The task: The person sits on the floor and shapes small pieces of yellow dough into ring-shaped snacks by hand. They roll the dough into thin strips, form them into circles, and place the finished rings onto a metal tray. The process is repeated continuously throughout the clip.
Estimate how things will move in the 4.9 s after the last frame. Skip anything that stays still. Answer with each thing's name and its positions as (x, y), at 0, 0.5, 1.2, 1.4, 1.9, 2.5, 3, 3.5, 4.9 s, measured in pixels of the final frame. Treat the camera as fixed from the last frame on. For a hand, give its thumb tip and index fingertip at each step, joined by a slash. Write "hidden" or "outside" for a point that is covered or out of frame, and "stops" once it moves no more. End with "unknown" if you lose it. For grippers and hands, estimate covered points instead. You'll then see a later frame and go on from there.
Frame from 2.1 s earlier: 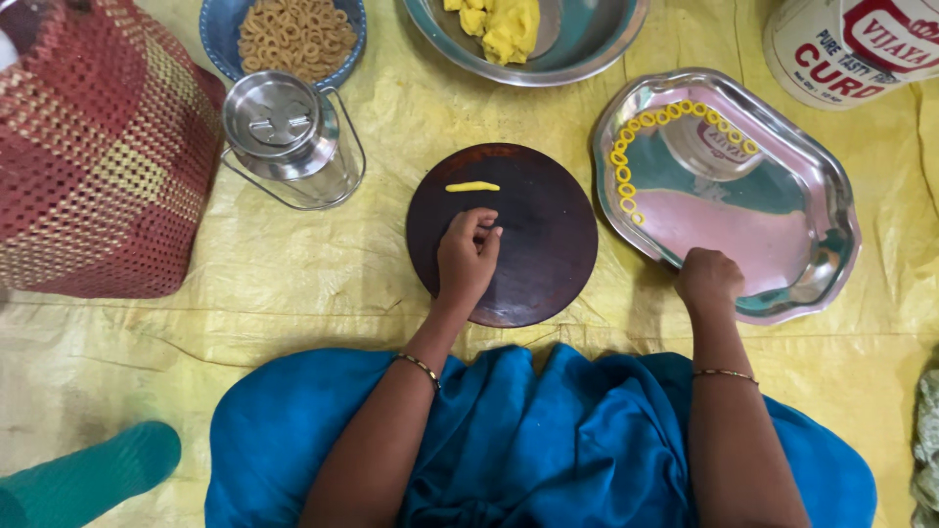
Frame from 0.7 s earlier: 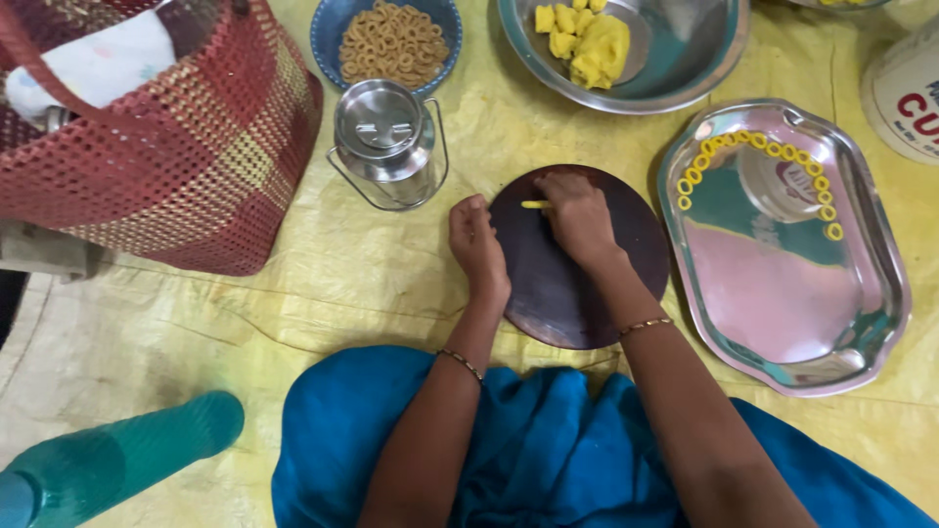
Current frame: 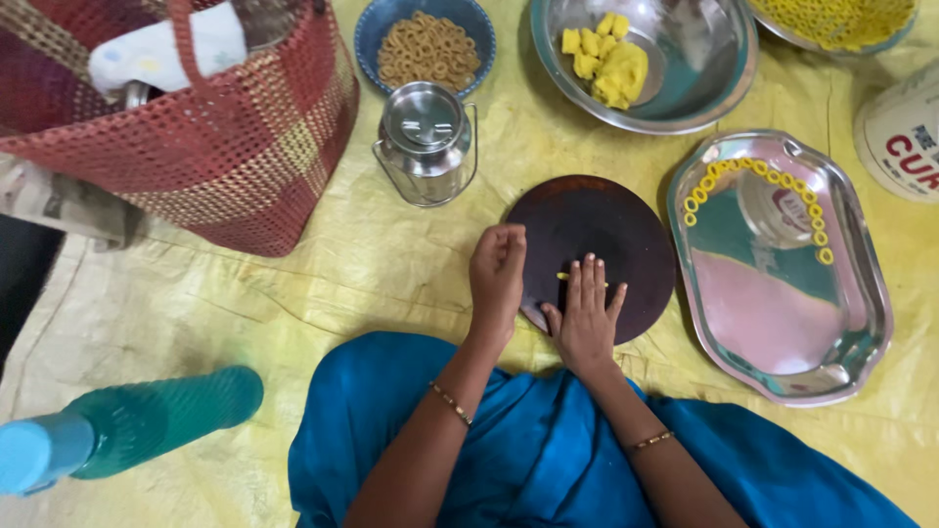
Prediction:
yellow dough strip: (581, 279) (574, 223) (585, 292) (584, 309) (582, 238) (582, 304) (586, 279) (583, 265) (582, 293)
left hand: (519, 240)/(523, 236) (534, 235)/(530, 227) (526, 235)/(527, 228) (526, 233)/(528, 227) (531, 226)/(532, 221) stops
right hand: (545, 304)/(579, 265) (557, 188)/(588, 149) (549, 329)/(568, 276) (553, 363)/(575, 308) (572, 187)/(605, 149) (555, 331)/(578, 276) (547, 262)/(565, 217) (552, 219)/(576, 181) (515, 307)/(524, 257)

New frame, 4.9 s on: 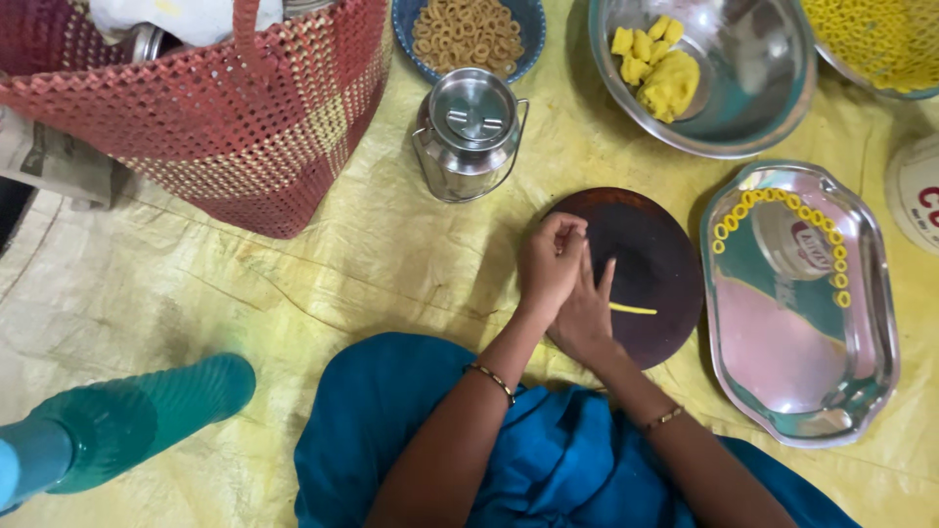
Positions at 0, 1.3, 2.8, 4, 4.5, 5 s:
right hand: (536, 308)/(553, 259) (536, 305)/(543, 260) (593, 311)/(622, 265) (596, 316)/(619, 271) (627, 256)/(651, 220) (631, 243)/(656, 210)

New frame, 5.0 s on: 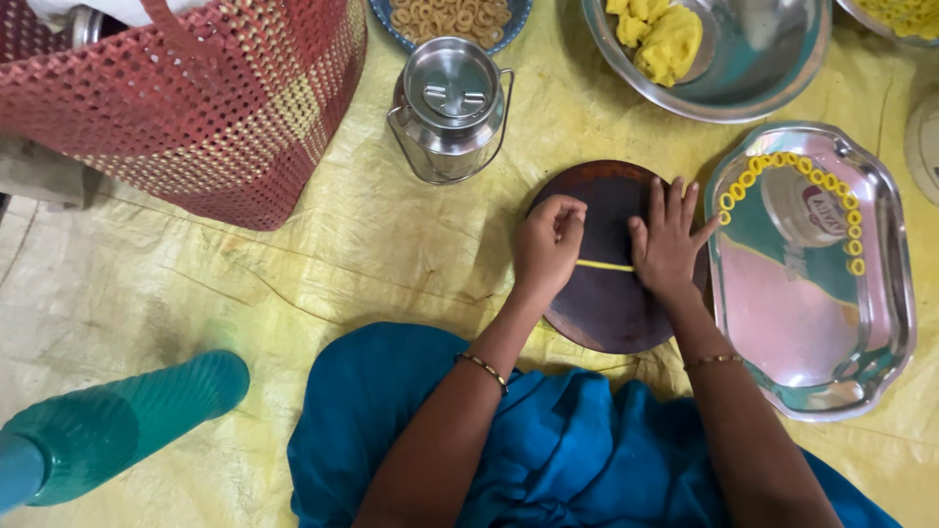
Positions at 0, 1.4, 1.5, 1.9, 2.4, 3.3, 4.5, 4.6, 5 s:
yellow dough strip: (624, 268) (629, 265) (625, 273) (618, 295) (625, 278) (618, 285) (615, 301) stops
right hand: (633, 218)/(659, 181) (652, 214)/(681, 176) (648, 237)/(676, 197) (708, 255)/(733, 222) (634, 223)/(660, 183) (611, 237)/(646, 196) (636, 287)/(663, 247) (692, 299)/(687, 268) (699, 331)/(695, 304)

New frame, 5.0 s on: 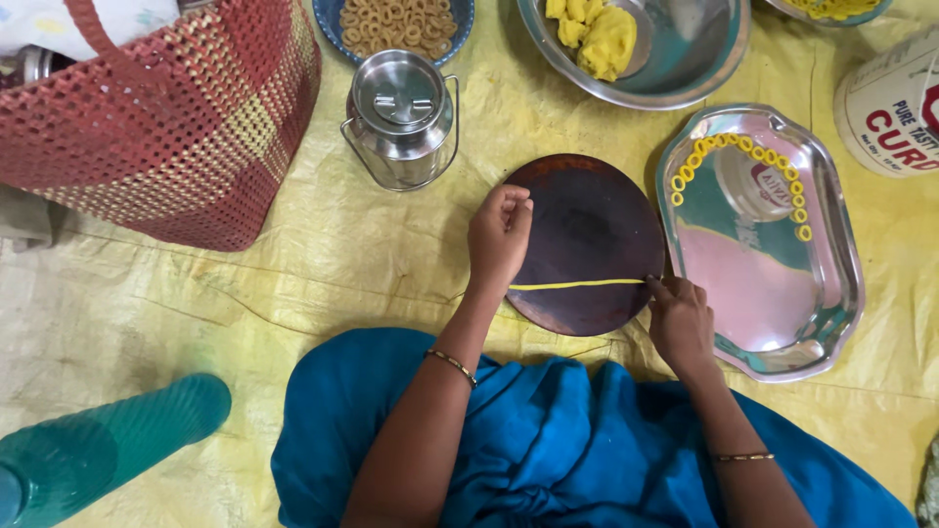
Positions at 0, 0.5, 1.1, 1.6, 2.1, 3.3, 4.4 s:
left hand: (528, 202)/(525, 195) (532, 204)/(531, 198) (534, 205)/(534, 201) (536, 206)/(534, 202) (536, 206)/(535, 201) (536, 204)/(533, 198) (519, 269)/(521, 270)
right hand: (655, 306)/(649, 280) (640, 313)/(638, 283) (627, 316)/(636, 286) (607, 313)/(628, 275) (607, 317)/(632, 281) (609, 305)/(623, 254) (638, 287)/(635, 282)

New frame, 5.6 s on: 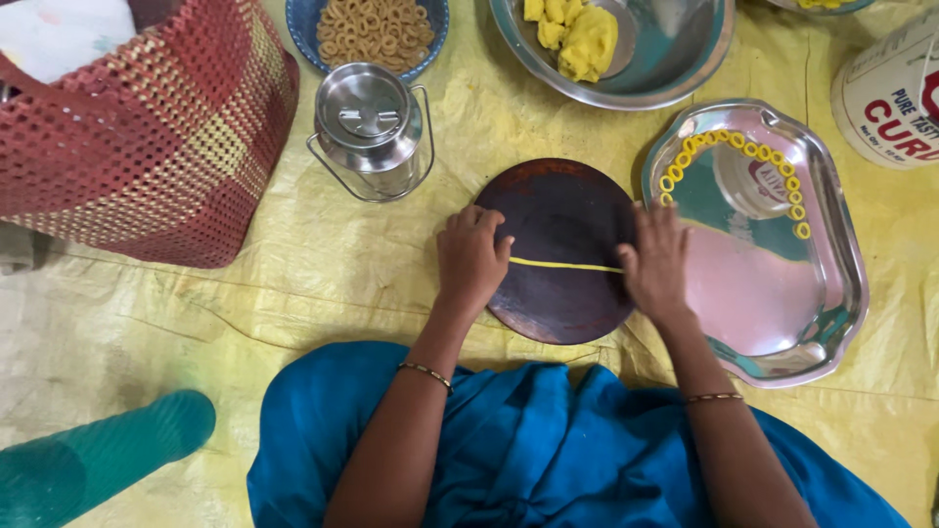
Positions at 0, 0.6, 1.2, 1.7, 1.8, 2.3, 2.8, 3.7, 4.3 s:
yellow dough strip: (563, 265) (561, 253) (564, 284) (570, 274) (569, 274) (566, 280) (565, 280) (567, 264) (562, 282)
left hand: (510, 239)/(501, 219) (517, 234)/(507, 217) (517, 235)/(508, 216) (521, 232)/(513, 217) (521, 233)/(514, 219) (524, 234)/(516, 220) (524, 233)/(517, 218) (529, 238)/(520, 222) (530, 238)/(522, 222)
right hand: (619, 242)/(640, 203) (588, 249)/(604, 203) (621, 259)/(642, 214) (611, 219)/(634, 176) (604, 235)/(624, 189) (612, 248)/(639, 202) (591, 232)/(616, 188) (596, 207)/(619, 166) (563, 266)/(590, 214)

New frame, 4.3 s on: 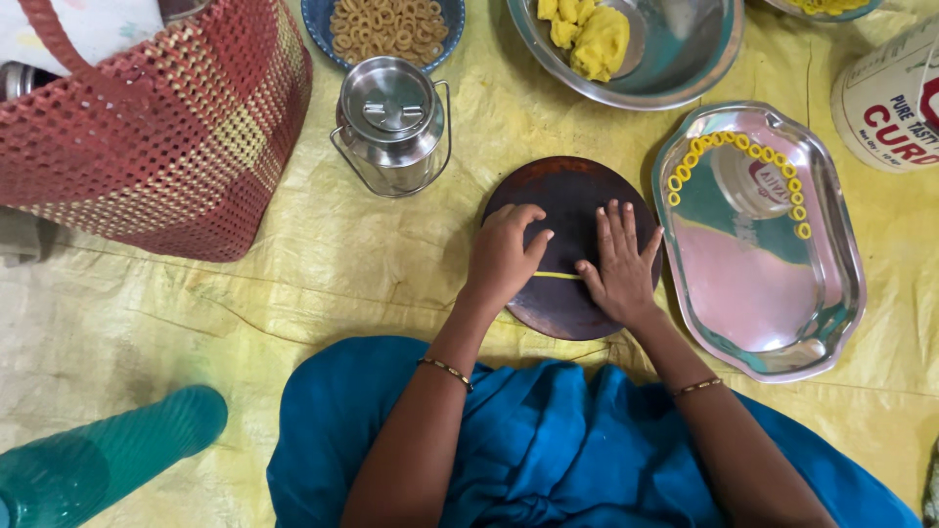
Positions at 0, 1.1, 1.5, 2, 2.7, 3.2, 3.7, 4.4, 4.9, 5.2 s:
yellow dough strip: (574, 277) (585, 285) (584, 276) (583, 269) (580, 273) (576, 275) (578, 280) (585, 283) (585, 266) (584, 247)
left hand: (548, 232)/(540, 216) (517, 201)/(508, 185) (507, 196)/(486, 170) (497, 185)/(492, 174) (491, 188)/(490, 177) (493, 185)/(492, 175) (492, 185)/(491, 173) (501, 185)/(502, 177) stops
right hand: (575, 261)/(603, 210) (514, 279)/(529, 228) (513, 260)/(527, 216) (509, 252)/(520, 204) (488, 245)/(502, 190) (473, 278)/(476, 223) (472, 266)/(478, 219) (520, 263)/(537, 213) (524, 230)/(540, 178) (528, 182)/(552, 131)

